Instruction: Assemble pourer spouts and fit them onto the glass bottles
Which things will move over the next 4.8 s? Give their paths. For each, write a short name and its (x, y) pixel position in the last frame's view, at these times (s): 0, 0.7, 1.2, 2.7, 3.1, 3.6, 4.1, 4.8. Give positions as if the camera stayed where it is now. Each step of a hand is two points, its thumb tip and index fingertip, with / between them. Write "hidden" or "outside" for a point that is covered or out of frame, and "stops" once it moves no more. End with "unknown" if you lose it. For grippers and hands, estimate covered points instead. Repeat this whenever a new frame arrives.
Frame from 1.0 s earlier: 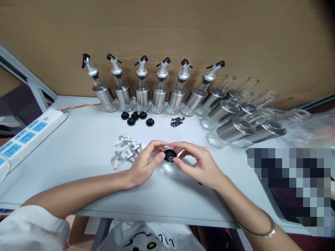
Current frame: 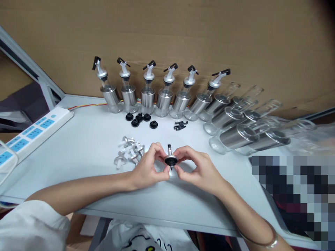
silver pourer spout with black lever: (171, 158) (173, 154) (174, 153) (285, 114) (244, 118) (195, 136) (206, 129) (197, 128)
glass bottle with steel sleeve: (236, 137) (236, 137) (236, 137) (237, 136) (216, 142) (174, 155) (180, 152) (180, 152)
left hand: (168, 168)/(162, 158) (170, 161)/(174, 153) (169, 160)/(170, 150) (169, 165)/(176, 155) (170, 167)/(176, 157) (173, 164)/(167, 141) (195, 157)/(195, 130) (195, 155)/(200, 137)
right hand: (177, 166)/(175, 159) (179, 158)/(174, 156) (179, 158)/(177, 156) (272, 116)/(278, 100) (231, 122)/(235, 108) (184, 146)/(184, 127) (213, 122)/(210, 107) (200, 125)/(194, 113)

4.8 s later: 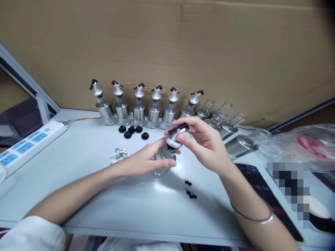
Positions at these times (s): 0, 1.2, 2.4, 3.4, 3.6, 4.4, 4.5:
silver pourer spout with black lever: (175, 138) (169, 149) (153, 132) (170, 124) (169, 123) (166, 124) (166, 124)
glass bottle with steel sleeve: (165, 160) (163, 168) (160, 165) (165, 167) stops
left hand: (177, 162)/(182, 146) (176, 163)/(178, 151) (157, 147)/(157, 129) (169, 193)/(163, 116) (170, 187)/(166, 120) (174, 181)/(164, 126) (174, 181)/(163, 126)
right hand: (176, 135)/(173, 126) (173, 148)/(165, 143) (144, 178)/(176, 117) (154, 164)/(170, 120) (153, 163)/(169, 122) (154, 158)/(166, 127) (155, 158)/(166, 127)

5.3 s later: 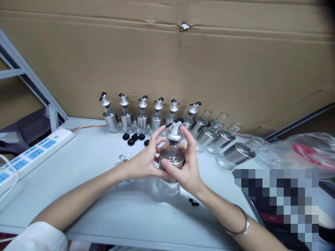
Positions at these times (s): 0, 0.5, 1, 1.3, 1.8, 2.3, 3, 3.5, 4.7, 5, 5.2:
silver pourer spout with black lever: (175, 131) (206, 115) (239, 133) (231, 135) (217, 135) (216, 134) (213, 127) stops
glass bottle with steel sleeve: (171, 165) (190, 147) (212, 150) (208, 152) (199, 151) (200, 150) (199, 143) stops
glass bottle with steel sleeve: (199, 126) (199, 126) (199, 126) (199, 126) (199, 126) (199, 126) (199, 126) (199, 126) (269, 81) (318, 151) (250, 170)
glass bottle with steel sleeve: (207, 137) (207, 137) (207, 137) (207, 137) hidden hidden (221, 152) (218, 153) stops
left hand: (174, 179)/(166, 125) (174, 169)/(175, 150) (168, 206)/(172, 173) (169, 208)/(172, 173) (168, 210)/(172, 173) (168, 209)/(172, 173) (171, 212)/(174, 175) (169, 211)/(173, 174) (167, 209)/(172, 173) (167, 208)/(172, 173) unknown
right hand: (162, 159)/(178, 129) (184, 133)/(201, 117) (218, 137)/(239, 130) (216, 139)/(227, 132) (215, 142)/(211, 134) (217, 133)/(218, 126) (235, 138)/(235, 133) (207, 139)/(202, 129) outside outside (300, 159)/(289, 150)

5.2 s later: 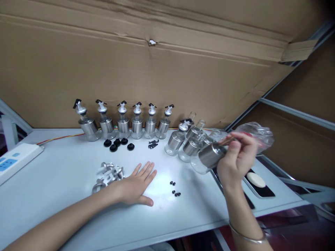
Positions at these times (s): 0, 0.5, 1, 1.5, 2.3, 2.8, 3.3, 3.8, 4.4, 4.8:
silver pourer spout with black lever: (184, 125) (184, 125) (183, 126) (181, 114) (182, 111) stops
glass bottle with steel sleeve: (175, 141) (175, 141) (174, 141) (174, 129) stops
glass bottle with steel sleeve: (210, 155) (195, 162) (195, 163) (195, 163) (195, 163) (195, 163) (191, 152) (188, 148) stops
glass bottle with steel sleeve: (191, 147) (191, 147) (191, 147) (191, 147) (189, 145) (181, 136) stops
right hand: (235, 141)/(230, 136) (208, 152)/(202, 145) (180, 132)/(178, 123) (181, 119)/(178, 115) (206, 136)/(199, 135) (191, 126)/(188, 121) (200, 143)/(194, 140) (188, 136)/(183, 133) (153, 173)/(150, 175) (154, 173)/(150, 172)

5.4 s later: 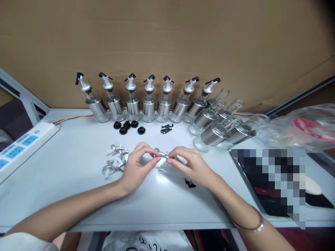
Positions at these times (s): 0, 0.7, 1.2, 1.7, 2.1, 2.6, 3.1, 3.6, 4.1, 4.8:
silver spout body: (161, 155) (166, 159) (165, 161) (163, 160) (163, 159) (165, 160) (164, 162) (166, 169) (165, 164) (163, 160)
small black spout cap: hidden hidden (186, 170) (186, 171) (175, 159) (172, 154) (169, 157) (170, 163) (169, 157) (167, 152)
left hand: (160, 157)/(160, 158) (167, 178)/(171, 163) (166, 175)/(169, 167) (161, 170)/(169, 165) (161, 169)/(168, 163) (164, 173)/(169, 166) (164, 175)/(170, 169) (166, 181)/(172, 177) (165, 178)/(171, 171) (166, 176)/(170, 164)
right hand: (166, 160)/(168, 164) (171, 153)/(164, 156) (174, 152)/(168, 154) (184, 173)/(188, 172) (177, 159)/(176, 162) (171, 156)/(169, 155) (169, 157)/(165, 155) (168, 166)/(170, 165) (168, 154)/(161, 156) (171, 149)/(163, 153)

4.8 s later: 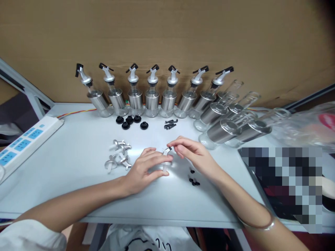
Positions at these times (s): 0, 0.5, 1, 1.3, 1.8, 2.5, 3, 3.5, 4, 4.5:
silver spout body: (165, 156) (167, 161) (166, 158) (167, 161) (165, 164) (169, 161) (170, 141) (170, 145) (176, 140) (170, 145)
black ribbed stopper: (144, 125) (144, 125) (144, 125) (144, 125) (144, 125) (144, 125) (145, 125) (145, 126) (159, 161) (153, 153)
left hand: (168, 173)/(173, 161) (168, 178)/(175, 166) (166, 172)/(174, 164) (166, 175)/(173, 165) (168, 177)/(174, 170) (170, 178)/(176, 163) (144, 126)/(144, 125) (144, 125)/(144, 126) (158, 164)/(158, 159) (154, 160)/(149, 153)
right hand: (174, 145)/(166, 149) (174, 151)/(166, 151) (175, 156)/(172, 161) (174, 153)/(171, 156) (166, 151)/(178, 165) (168, 150)/(173, 161) (177, 138)/(173, 140) (176, 139)/(173, 142) (183, 136)/(180, 138) (172, 146)/(169, 142)

